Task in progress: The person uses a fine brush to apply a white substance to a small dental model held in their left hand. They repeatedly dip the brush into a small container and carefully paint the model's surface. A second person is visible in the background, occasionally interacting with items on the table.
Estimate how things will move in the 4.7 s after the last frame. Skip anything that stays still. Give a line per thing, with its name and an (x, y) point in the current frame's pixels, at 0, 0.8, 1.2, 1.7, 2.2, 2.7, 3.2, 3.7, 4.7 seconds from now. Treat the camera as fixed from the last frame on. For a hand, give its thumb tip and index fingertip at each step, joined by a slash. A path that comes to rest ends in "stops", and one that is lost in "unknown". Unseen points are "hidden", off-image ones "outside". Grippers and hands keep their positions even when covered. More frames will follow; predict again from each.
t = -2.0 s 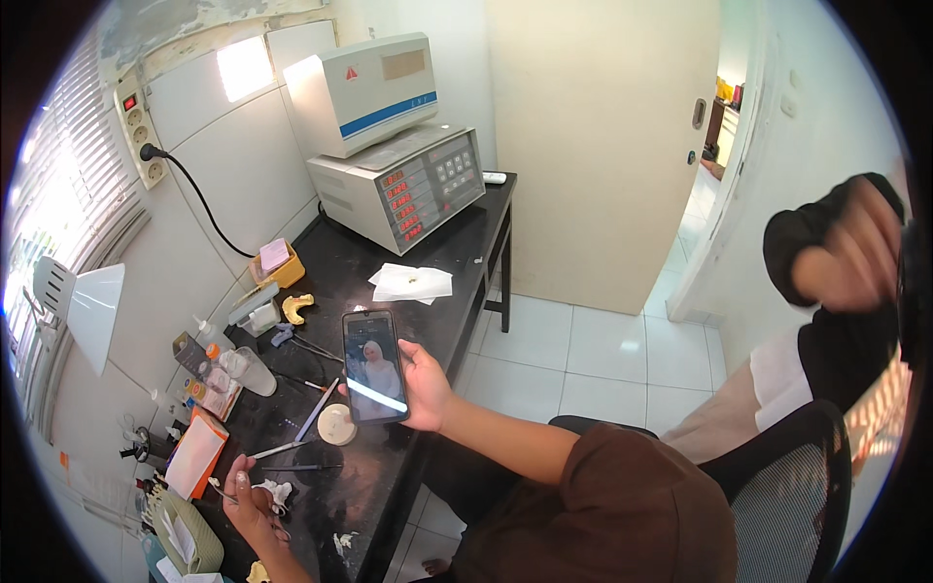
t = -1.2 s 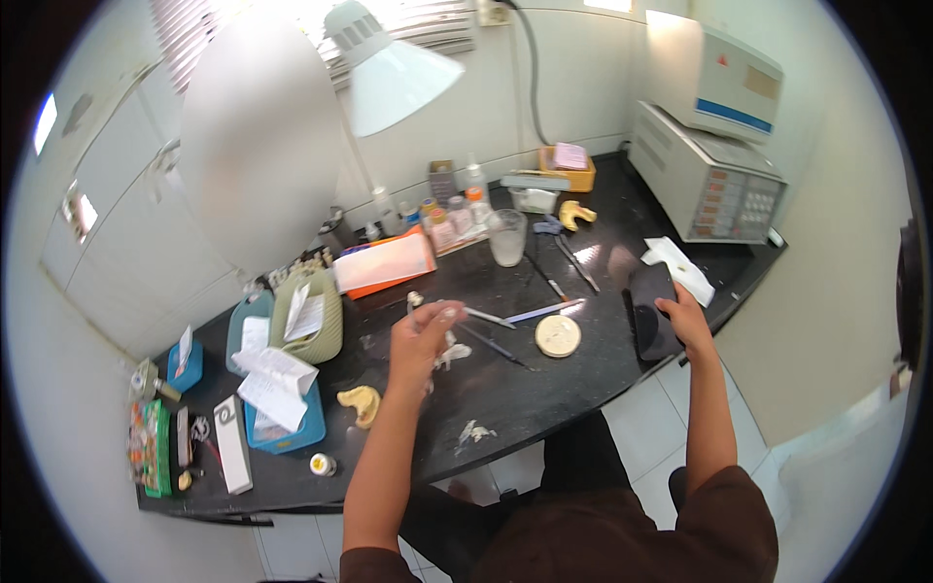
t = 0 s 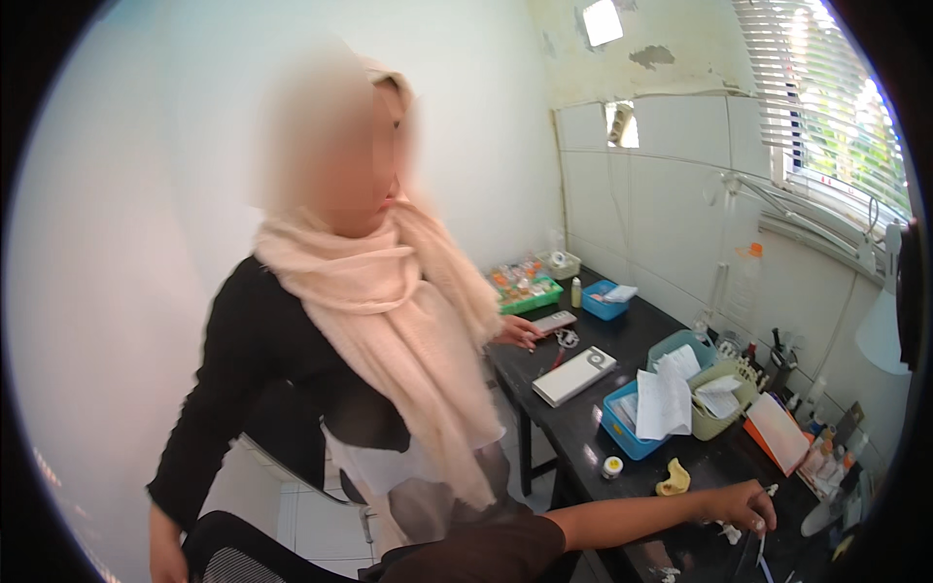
metal forceps clamping a small dental crown model: (761, 513) (756, 506) (751, 516) (756, 481) (753, 496) (746, 517) (723, 497) (703, 504) outside
left hand: (753, 537)/(761, 536) (756, 531)/(773, 527) (750, 540)/(762, 540) (762, 514)/(778, 508) (758, 514)/(769, 516) (754, 517)/(760, 527) (722, 517)/(744, 508) (726, 510)/(735, 500) outside
right hand: (581, 569)/(581, 559) (670, 540)/(669, 529) (671, 553)/(671, 547) outside outside outside unknown

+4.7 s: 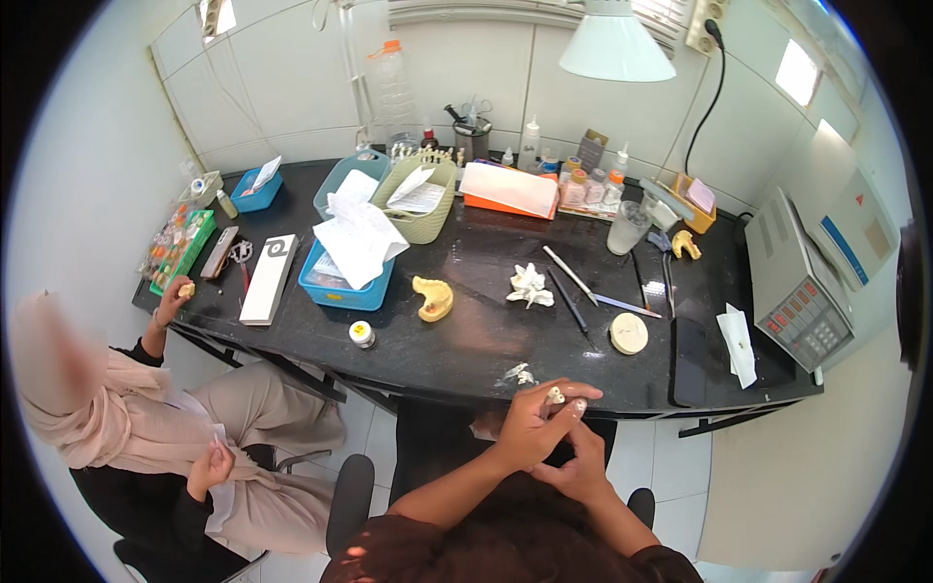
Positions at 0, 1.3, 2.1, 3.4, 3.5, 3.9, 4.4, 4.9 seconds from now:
metal forceps clamping a small dental crown model: (551, 407) (447, 296) hidden (448, 343) (461, 335) (477, 328) (501, 334) (506, 333)
cream door: (787, 474) (787, 474) (860, 418) (790, 443) stops
left hand: (578, 405)/(596, 393) (451, 304)/(466, 291) (422, 305)/(422, 287) (437, 337)/(441, 309) (454, 336)/(460, 314) (481, 334)/(485, 316) (512, 331)/(524, 317) (508, 332)/(527, 329)
right hand: (526, 462)/(546, 419) (837, 442)/(843, 436) (836, 369)/(842, 363) (824, 409)/(838, 404) (811, 436)/(824, 434) (801, 420)/(812, 409) (667, 367)/(684, 340) (665, 288)/(681, 261)

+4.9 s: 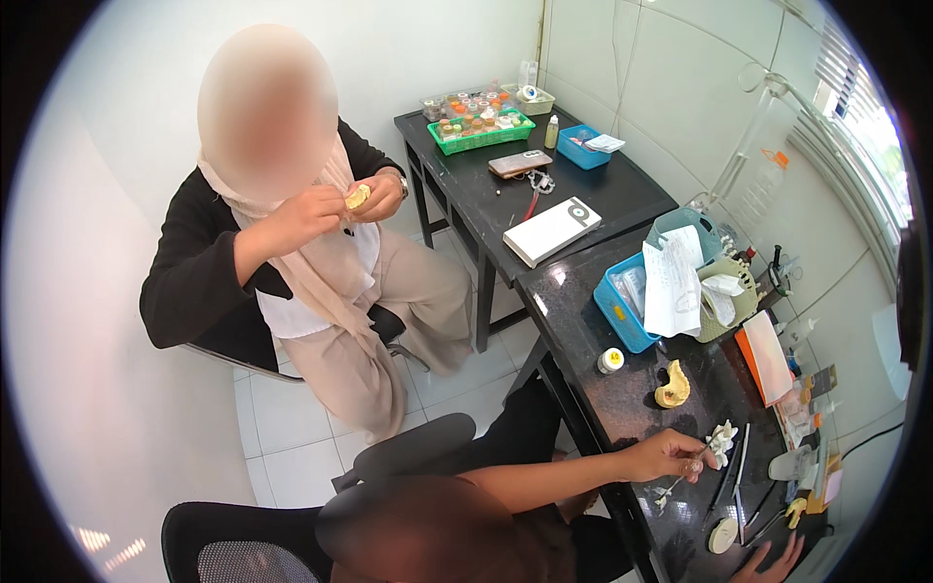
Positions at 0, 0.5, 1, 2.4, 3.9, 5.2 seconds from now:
metal forceps clamping a small dental crown model: (691, 463) (760, 449) (780, 420) (755, 418) (750, 414) (743, 444)
fine brush with dark handle: (725, 478) (725, 478) (725, 478) (725, 478) (725, 478) (789, 497)
small round cream dish: (723, 535) (723, 535) hidden (729, 532) (750, 528) (750, 528)
left hand: (698, 467)/(700, 474) (760, 469)/(764, 465) (783, 434)/(772, 439) (756, 428)/(757, 431) (755, 422)/(757, 422) (747, 453)/(739, 455)
right hand: (778, 532)/(798, 525) (760, 484)/(773, 469) (723, 495)/(740, 477) (705, 549)/(746, 516) (759, 529)/(757, 521) (776, 485)/(777, 487)

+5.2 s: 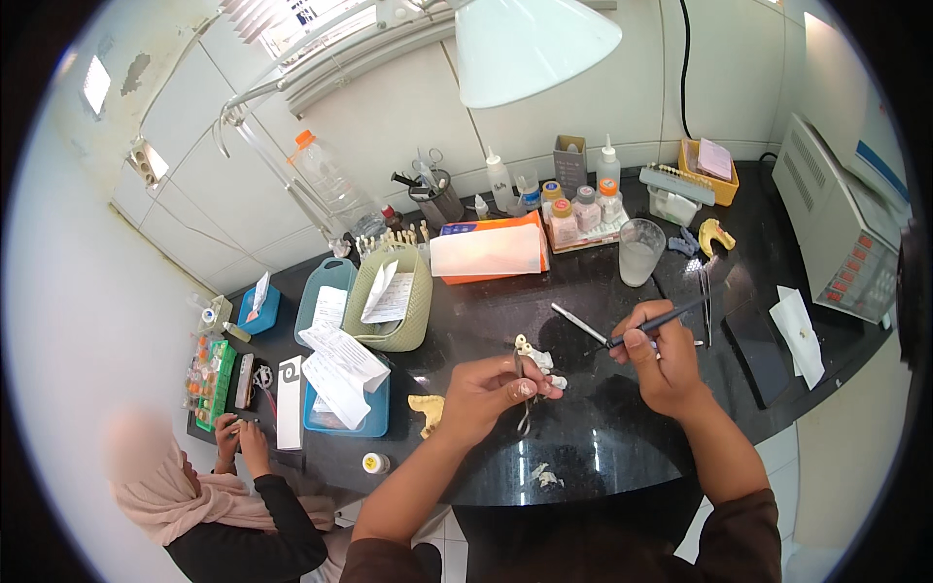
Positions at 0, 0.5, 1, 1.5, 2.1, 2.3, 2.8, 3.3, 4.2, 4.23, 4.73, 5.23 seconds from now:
metal forceps clamping a small dental crown model: (522, 382) (547, 406) stops
fine brush with dark handle: (652, 324) (635, 418) (615, 442) stops
left hand: (534, 385)/(538, 385) (554, 410)/(549, 408) (563, 431)/(561, 427) (565, 432)/(565, 425) stops
right hand: (621, 337)/(630, 328) (603, 392)/(611, 384) (579, 429)/(596, 419) (584, 433)/(582, 420) (580, 432)/(579, 401) (581, 432)/(579, 401) (583, 432)/(582, 405) (581, 429)/(581, 408) (584, 431)/(581, 415) (584, 431)/(581, 415) (586, 435)/(586, 420) (584, 435)/(587, 419)

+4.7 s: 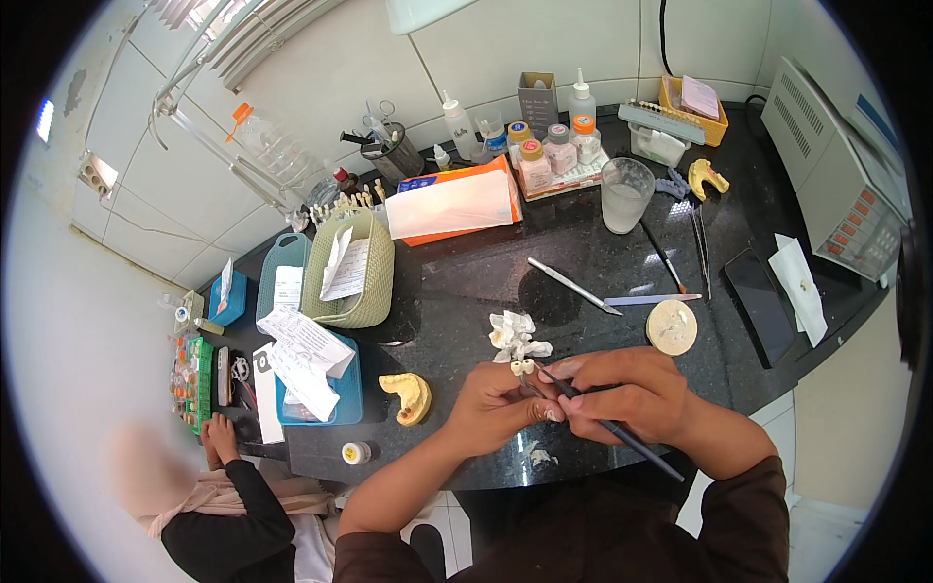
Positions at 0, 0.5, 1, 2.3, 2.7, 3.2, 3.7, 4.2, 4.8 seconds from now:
metal forceps clamping a small dental crown model: (526, 383) (526, 383) (539, 404) (551, 412) (552, 410) (567, 387) (566, 388) (555, 377) (542, 357)
fine brush with dark handle: (611, 426) (611, 425) (644, 357) (569, 344) (570, 346) (590, 332) (601, 311) (620, 311) (664, 289)
left hand: (555, 408)/(558, 394) (555, 410)/(556, 395) (539, 410)/(545, 406) (552, 417)/(559, 411) (551, 411)/(559, 408) (568, 385)/(576, 376) (564, 379)/(573, 371) (554, 364)/(570, 357) (533, 337)/(552, 340)
right hand: (579, 414)/(578, 400) (577, 414)/(579, 399) (588, 343)/(590, 317) (593, 330)/(573, 297) (594, 333)/(574, 300) (613, 318)/(585, 289) (612, 313)/(586, 284) (604, 308)/(590, 283) (627, 298)/(614, 265)

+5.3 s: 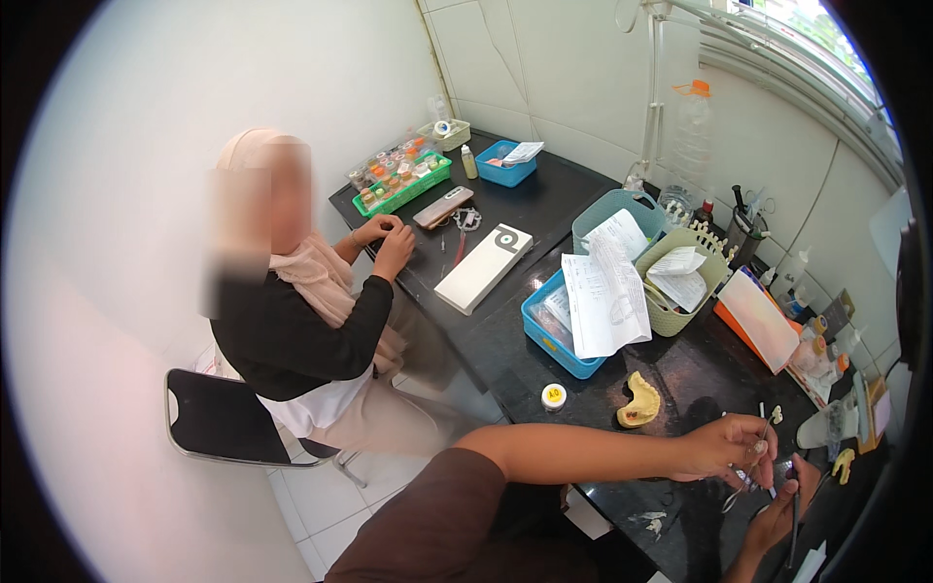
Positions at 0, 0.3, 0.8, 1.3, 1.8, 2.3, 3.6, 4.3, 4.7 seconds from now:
metal forceps clamping a small dental crown model: (755, 455) (752, 454) (753, 431) (753, 426) (753, 434) (749, 433) (742, 456) (736, 460) (735, 465)
fine brush with dark handle: (795, 517) (789, 519) (786, 520) (782, 525) (784, 527) (785, 505) (751, 460) stops
left hand: (768, 444)/(767, 457) (767, 436)/(769, 453) (766, 415)/(776, 433) (764, 412)/(774, 428) (764, 422)/(764, 445) (755, 427)/(760, 441) (741, 450)/(746, 465) (738, 465)/(735, 470) (736, 469)/(734, 472)
right hand: (794, 482)/(795, 464) (789, 484)/(791, 466) (786, 487)/(789, 470) (781, 490)/(785, 470) (781, 492)/(784, 473) (779, 484)/(773, 470) (751, 474)/(767, 476) stops

